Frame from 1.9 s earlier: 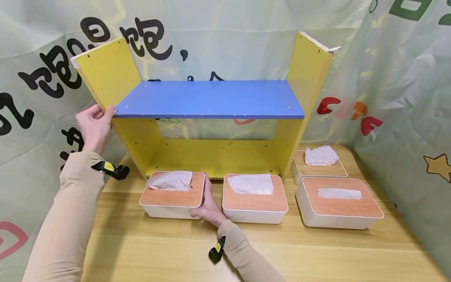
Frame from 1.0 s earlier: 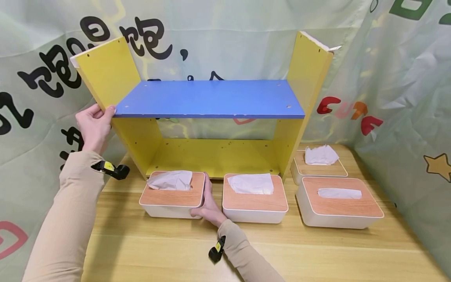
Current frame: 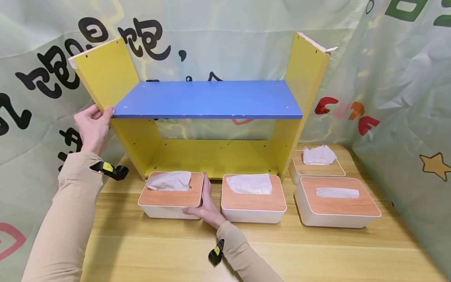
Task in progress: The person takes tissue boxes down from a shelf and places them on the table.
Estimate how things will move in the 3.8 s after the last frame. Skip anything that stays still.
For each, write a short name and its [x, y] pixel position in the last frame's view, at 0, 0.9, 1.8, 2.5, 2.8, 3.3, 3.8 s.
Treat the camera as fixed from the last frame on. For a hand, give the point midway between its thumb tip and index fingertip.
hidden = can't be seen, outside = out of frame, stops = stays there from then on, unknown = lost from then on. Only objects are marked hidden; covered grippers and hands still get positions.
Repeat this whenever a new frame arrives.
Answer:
right hand: [198, 191] [198, 179] [201, 172] [212, 169] [224, 168] [249, 169] [270, 171]

